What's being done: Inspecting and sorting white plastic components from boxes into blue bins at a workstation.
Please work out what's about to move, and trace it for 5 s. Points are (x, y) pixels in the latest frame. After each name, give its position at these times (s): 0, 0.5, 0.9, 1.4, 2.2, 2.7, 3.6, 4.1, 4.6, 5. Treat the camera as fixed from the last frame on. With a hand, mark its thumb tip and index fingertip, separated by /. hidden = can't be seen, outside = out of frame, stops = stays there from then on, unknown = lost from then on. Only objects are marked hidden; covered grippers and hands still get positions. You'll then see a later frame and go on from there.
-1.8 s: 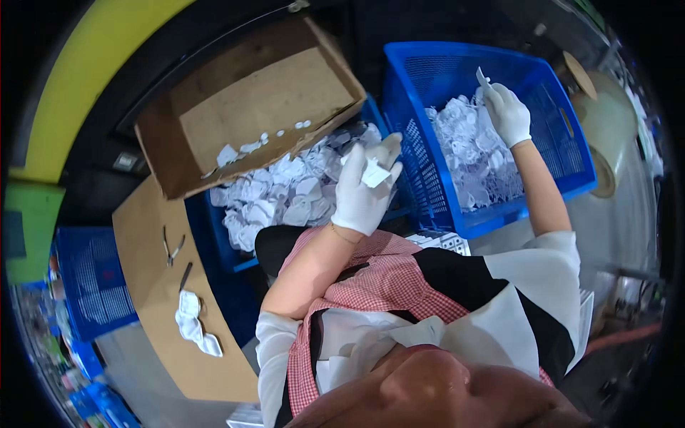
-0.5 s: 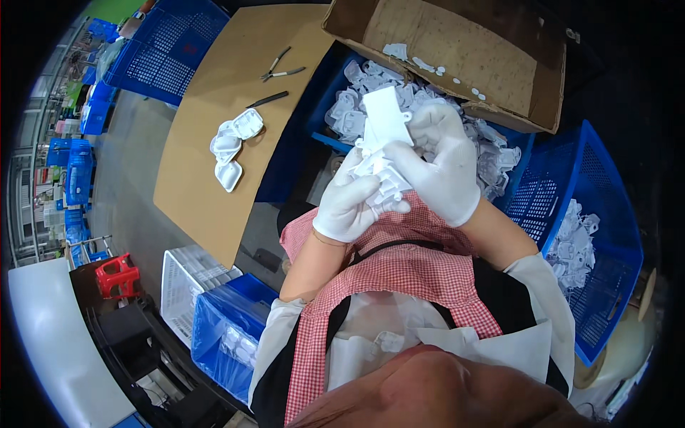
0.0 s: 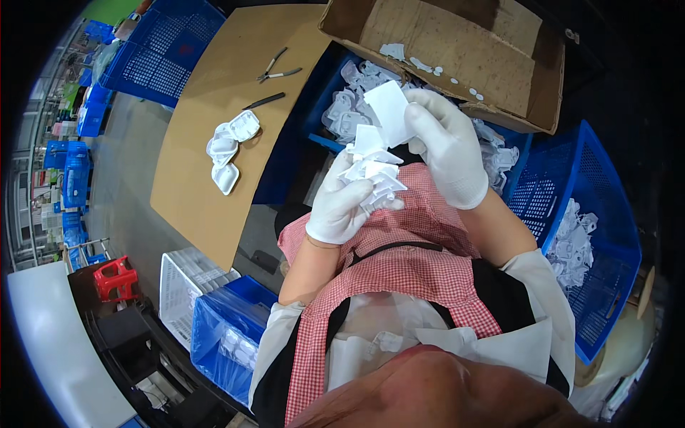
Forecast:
bunch of small white plastic pieces: (374, 171) (350, 160) (352, 153) (345, 150) (353, 158) (345, 147) (344, 150) (357, 145) (403, 169) (429, 163)
flat white plastic piece with tab: (390, 111) (388, 110) (388, 113) (414, 139) (409, 182) (392, 198) (377, 177) (405, 196) hidden hidden
left hand: (366, 183)/(370, 143) (356, 174)/(346, 143) (340, 172)/(351, 154) (348, 175)/(339, 138) (360, 187)/(344, 139) (345, 171)/(339, 129) (325, 162)/(336, 137) (365, 163)/(353, 138) (410, 190)/(391, 148) (392, 170)/(397, 150)
right hand: (410, 108)/(389, 106) (402, 114)/(390, 98) (400, 122)/(391, 103) (420, 105)/(402, 120) (384, 145)/(372, 139) (376, 170)/(375, 153) (408, 180)/(401, 181) (389, 168)/(384, 133) (389, 162)/(384, 160) (433, 135)/(418, 147)

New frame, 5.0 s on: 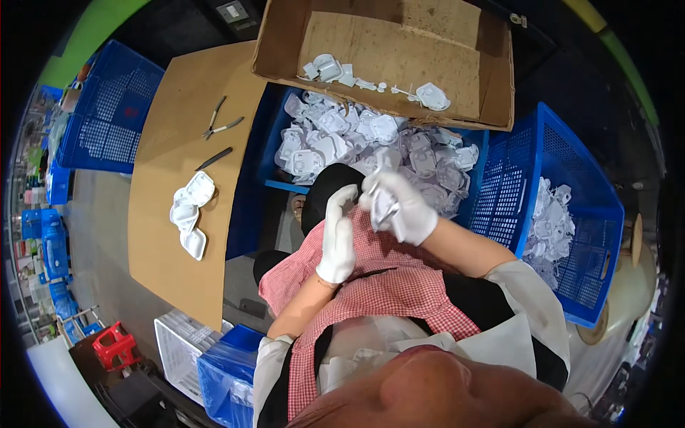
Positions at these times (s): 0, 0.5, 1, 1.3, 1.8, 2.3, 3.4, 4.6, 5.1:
bunch of small white plastic pieces: (384, 203) (574, 178) (593, 226) hidden hidden hidden hidden hidden hidden
metal cutting pliers: (215, 125) (215, 125) (215, 125) (215, 125) (215, 125) (215, 125) (215, 125) (221, 123) (228, 112)
white plastic lid with ribs and ring: (200, 188) (200, 188) (200, 188) (200, 188) (200, 188) (200, 188) (200, 188) (206, 187) (184, 238)
left hand: (349, 216)/(351, 191) (242, 291)/(302, 248) outside outside/(325, 419) (319, 309)/(325, 289) (308, 329)/(302, 315) (223, 232)/(195, 235) (219, 195)/(213, 191) (182, 227)/(177, 238)
right hand: (383, 173)/(371, 188) (584, 168)/(573, 168) (595, 217)/(590, 219) (501, 247)/(504, 245) (530, 153)/(530, 145) (354, 188)/(343, 184) (232, 147)/(229, 140) (237, 122)/(224, 105) (237, 111)/(244, 101)

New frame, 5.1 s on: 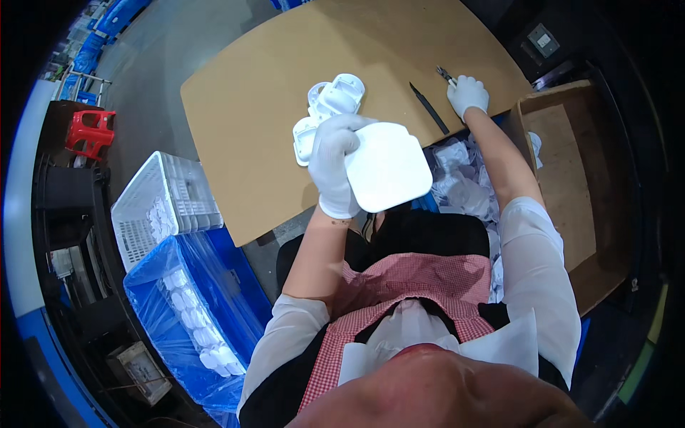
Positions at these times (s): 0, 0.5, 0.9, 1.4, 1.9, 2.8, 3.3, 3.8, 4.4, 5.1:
metal cutting pliers: (449, 79) (486, 91) (488, 163) (440, 333) (429, 340) (456, 263) (455, 173) (433, 139) (409, 235) (425, 338)
white plastic lid with ribs and ring: (387, 166) (383, 161) (436, 238) (378, 345) (426, 371) (413, 268) (422, 166) (402, 117) stops
white plastic lid with ribs and ring: (320, 102) (320, 102) (320, 102) (320, 102) (320, 102) (320, 102) (320, 102) (315, 108) (379, 279) (372, 351)
left hand: (375, 141)/(355, 142) (370, 141)/(353, 135) (433, 259)/(437, 181) (350, 377)/(373, 232) (425, 411)/(413, 260) (426, 271)/(398, 184) (369, 121)/(347, 104) (304, 96)/(298, 95) (382, 252)/(383, 223) (359, 393)/(366, 259)
right hand: (451, 85)/(461, 85) (463, 100)/(460, 97) (449, 177)/(442, 166) (450, 326)/(448, 301) (456, 339)/(450, 316) (447, 276)/(446, 267) (431, 178)/(428, 177) (414, 146)/(416, 144) (403, 246)/(409, 228) (443, 324)/(439, 308)

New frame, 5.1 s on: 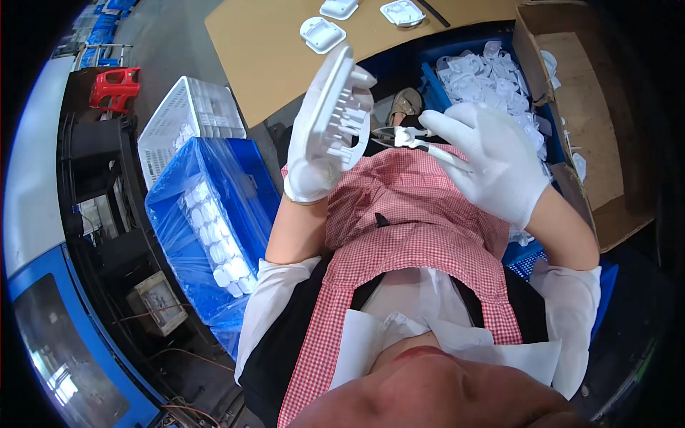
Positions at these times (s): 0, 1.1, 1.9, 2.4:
metal cutting pliers: (415, 139) (414, 116) (460, 10) outside
white plastic lid with ribs and ring: (340, 112) (357, 86) (377, 39) (377, 39)
left hand: (319, 155)/(345, 59) (358, 80)/(360, 61) (351, 41)/(312, 24) (343, 43)/(312, 25)
right hand: (445, 154)/(433, 122) (430, 128)/(429, 120) (454, 18)/(465, 15) outside

